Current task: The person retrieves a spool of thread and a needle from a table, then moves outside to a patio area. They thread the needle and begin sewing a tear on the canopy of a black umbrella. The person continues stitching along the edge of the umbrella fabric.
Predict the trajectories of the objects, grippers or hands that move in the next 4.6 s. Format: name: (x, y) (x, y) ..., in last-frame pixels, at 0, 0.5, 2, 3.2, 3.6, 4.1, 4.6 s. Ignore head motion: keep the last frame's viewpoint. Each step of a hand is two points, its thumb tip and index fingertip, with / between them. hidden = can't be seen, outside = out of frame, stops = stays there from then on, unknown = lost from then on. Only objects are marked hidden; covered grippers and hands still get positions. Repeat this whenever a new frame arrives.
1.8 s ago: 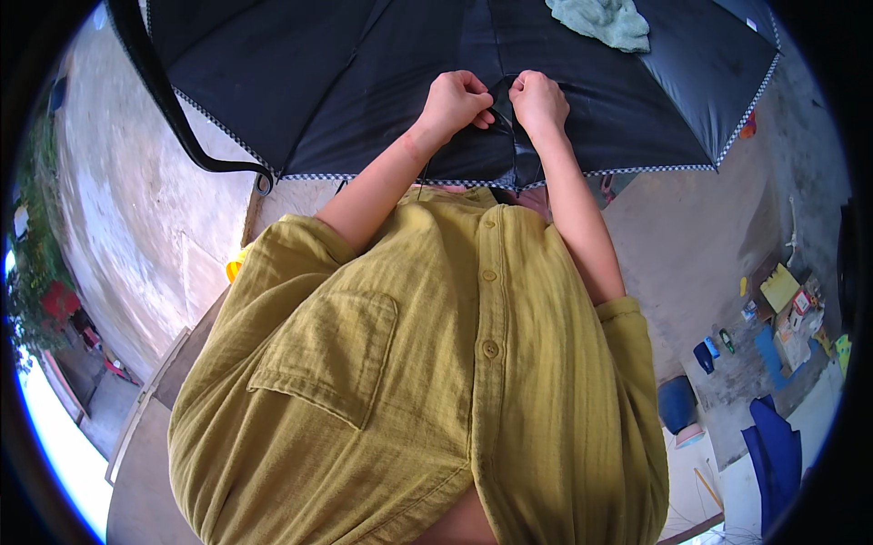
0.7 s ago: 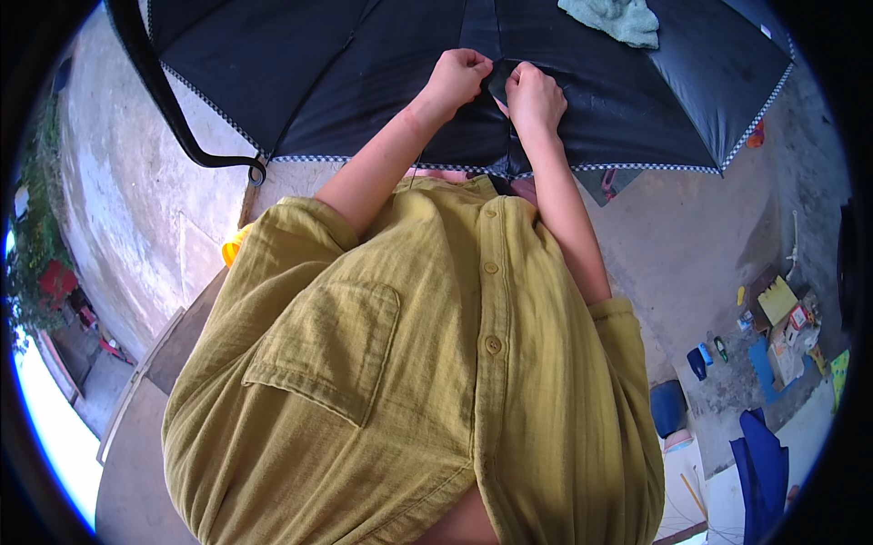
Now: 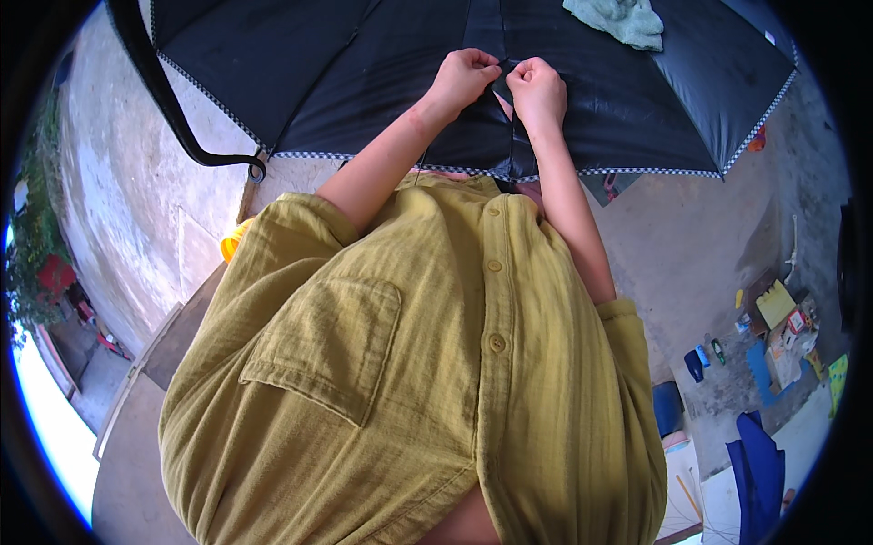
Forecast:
black umbrella with checkered trim: (475, 65) (478, 68) (479, 82) (511, 64) (515, 55) (503, 56) (507, 56)
sewing needle with thread: (506, 71) (519, 86) (521, 129) hidden (521, 16) (548, 9) (577, 3)
left hand: (498, 69)/(497, 70) (495, 66)/(501, 67) (514, 141)/(508, 141) (445, 131)/(438, 129) (426, 134)/(420, 132) stops
right hand: (516, 73)/(517, 75) (528, 87)/(527, 85) (524, 125)/(523, 127) (475, 63)/(462, 50) (525, 17)/(537, 21) (449, 67)/(448, 62) outside

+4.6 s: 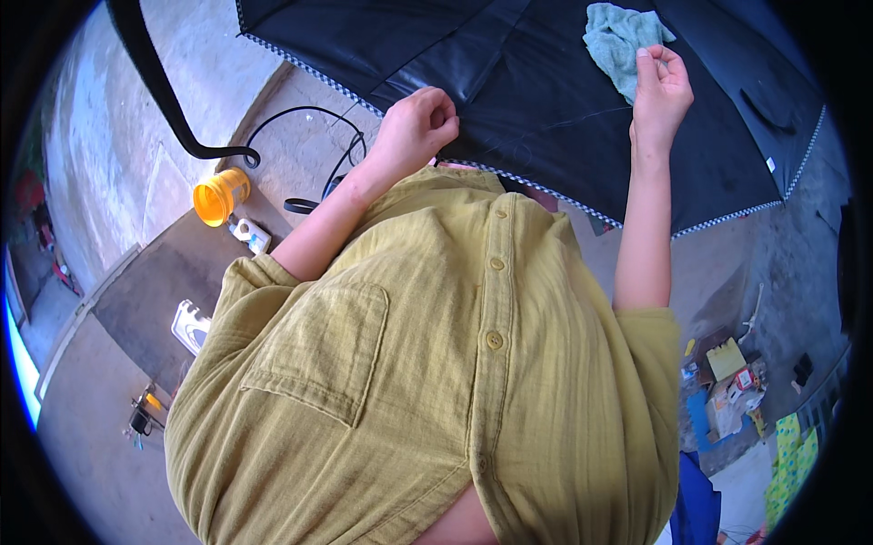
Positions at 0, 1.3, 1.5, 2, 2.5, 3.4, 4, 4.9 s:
black umbrella with checkered trim: (559, 75) (554, 70) (555, 69) outside outside hidden hidden hidden
left hand: (452, 123)/(447, 119) (456, 126)/(450, 122) (455, 122)/(450, 118) (454, 115)/(449, 111) outside unknown
right hand: (642, 48)/(646, 50) (528, 47)/(519, 33) (513, 43)/(501, 35) outside outside unknown

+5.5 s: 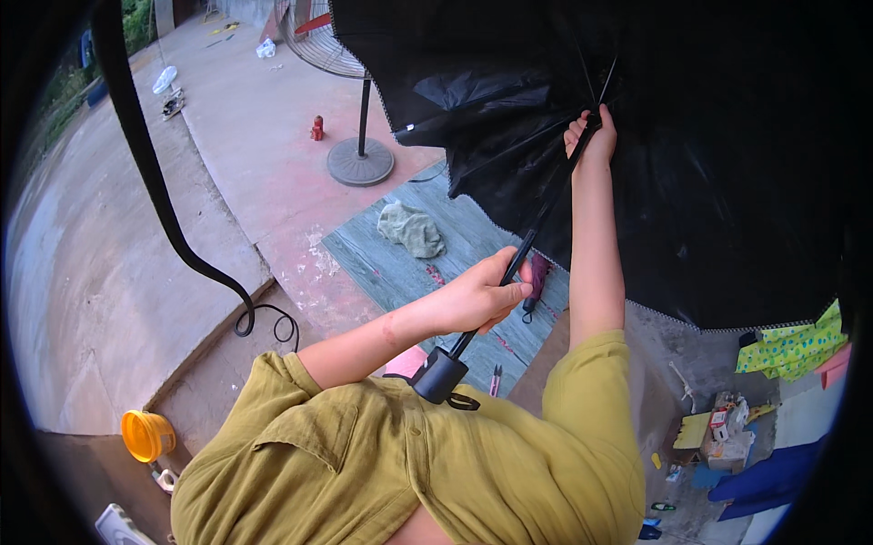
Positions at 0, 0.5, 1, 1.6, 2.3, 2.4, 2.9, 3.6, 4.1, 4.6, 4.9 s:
black umbrella with checkered trim: (607, 136) (569, 157) (570, 181) (500, 268) (464, 269) (459, 270) (461, 276) (452, 281) (448, 285) (448, 280) (437, 280)
sewing needle with thread: hidden hidden hidden hidden hidden hidden hidden hidden hidden (375, 266) (430, 260)
left hand: (535, 286)/(527, 285) (430, 121)/(366, 56) (366, 79)/(377, 83) (315, 195)/(325, 196) (314, 242)/(328, 243) (316, 244)/(330, 246) (312, 263)/(313, 257) (343, 271)/(345, 259) (350, 256)/(352, 248) (335, 264)/(334, 253) (323, 263)/(323, 253)
right hand: (603, 103)/(588, 117) (590, 147)/(587, 167) (625, 176)/(629, 198) (537, 285)/(544, 302) (473, 301)/(471, 302) (436, 283)/(435, 277) (428, 271)/(429, 273) (457, 281)/(458, 283) (455, 294)/(456, 292) (381, 265)/(384, 261) (432, 260)/(432, 258)

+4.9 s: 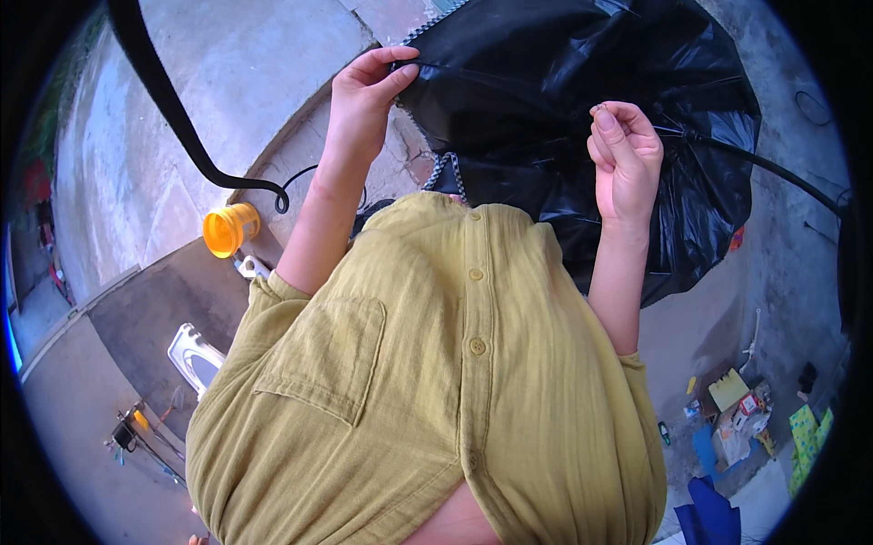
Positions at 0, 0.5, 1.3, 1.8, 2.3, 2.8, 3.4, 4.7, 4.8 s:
black umbrella with checkered trim: (593, 136) (595, 114) (586, 116) (591, 122) (589, 128) (589, 121) (586, 108) (586, 120) (588, 121)
sewing needle with thread: (595, 109) (685, 134) (803, 260) (629, 121) (601, 73) (547, 80) (594, 90) (463, 240) (459, 241)
left hand: (411, 67)/(412, 52) (432, 57)/(428, 31) (404, 42)/(404, 29) (371, 42)/(371, 31) (362, 50)/(361, 39) (380, 58)/(379, 47) (429, 68)/(423, 48) (366, 35)/(373, 21) (365, 34)/(372, 20)
right hand: (598, 111)/(598, 106) (688, 143)/(684, 135) (802, 258)/(791, 260) (634, 133)/(637, 119) (597, 74)/(590, 79) (549, 80)/(549, 80) (590, 85)/(594, 88) (473, 243)/(476, 235) (471, 245)/(473, 237)

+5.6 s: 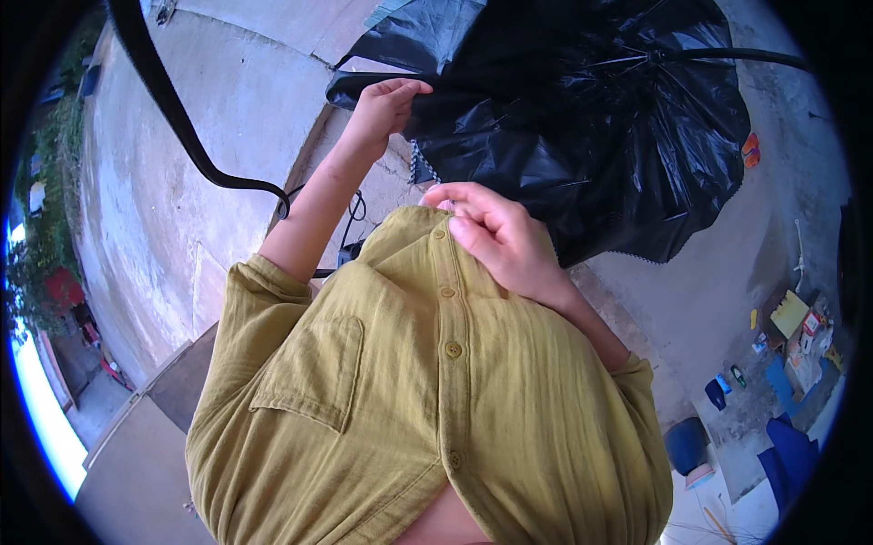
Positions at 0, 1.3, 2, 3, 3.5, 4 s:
black umbrella with checkered trim: (580, 109) (450, 61) (525, 88) (580, 68) (571, 61) (561, 61)
pink thread snips: hidden (530, 257) (532, 273) (469, 111) (474, 92) (477, 95)
left hand: (415, 84)/(428, 89) (358, 44)/(353, 45) (417, 107)/(412, 107) (419, 70)/(424, 72) (426, 95)/(429, 96) (321, 102)/(321, 99)
right hand: (464, 226)/(445, 214) (529, 269)/(531, 269) (534, 272)/(535, 272) (478, 87)/(445, 115) (478, 71)/(464, 96) (477, 75)/(464, 101)

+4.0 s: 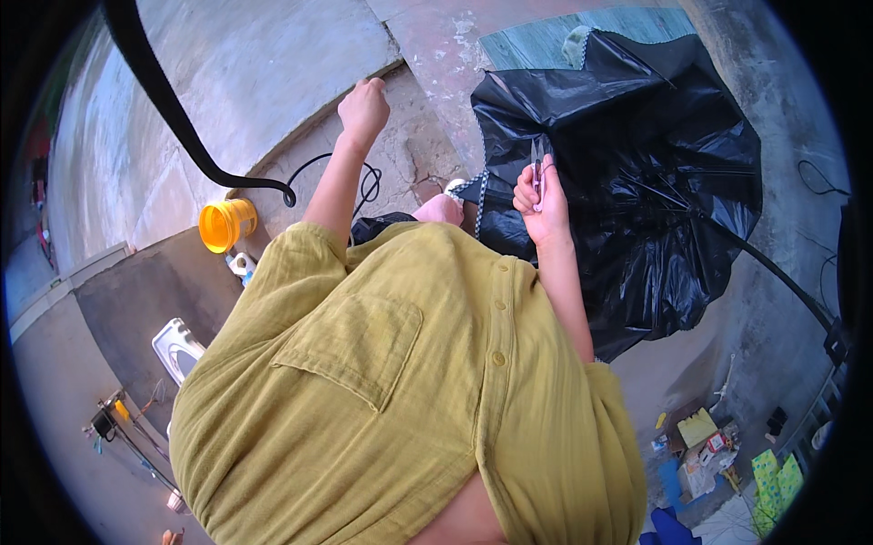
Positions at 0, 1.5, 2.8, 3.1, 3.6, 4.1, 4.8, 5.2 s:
black umbrella with checkered trim: (625, 191) (609, 172) (614, 189) (620, 186) (618, 187) (618, 206) (598, 214) (599, 217)
pink thread snips: (539, 173) (440, 116) (620, 194) hidden hidden hidden (621, 239) hidden
left hand: (390, 92)/(390, 88) (413, 97)/(415, 101) (488, 60)/(487, 60) (476, 55)/(479, 50) (484, 82)/(472, 79) (502, 144)/(516, 122) (432, 152)/(438, 137) (428, 128)/(433, 123)
right hand: (551, 158)/(529, 177) (445, 101)/(437, 133) (626, 201)/(627, 204) (599, 157)/(608, 150) (593, 165)/(599, 161) (619, 253)/(627, 252) (574, 230)/(582, 226) (572, 226)/(570, 218)

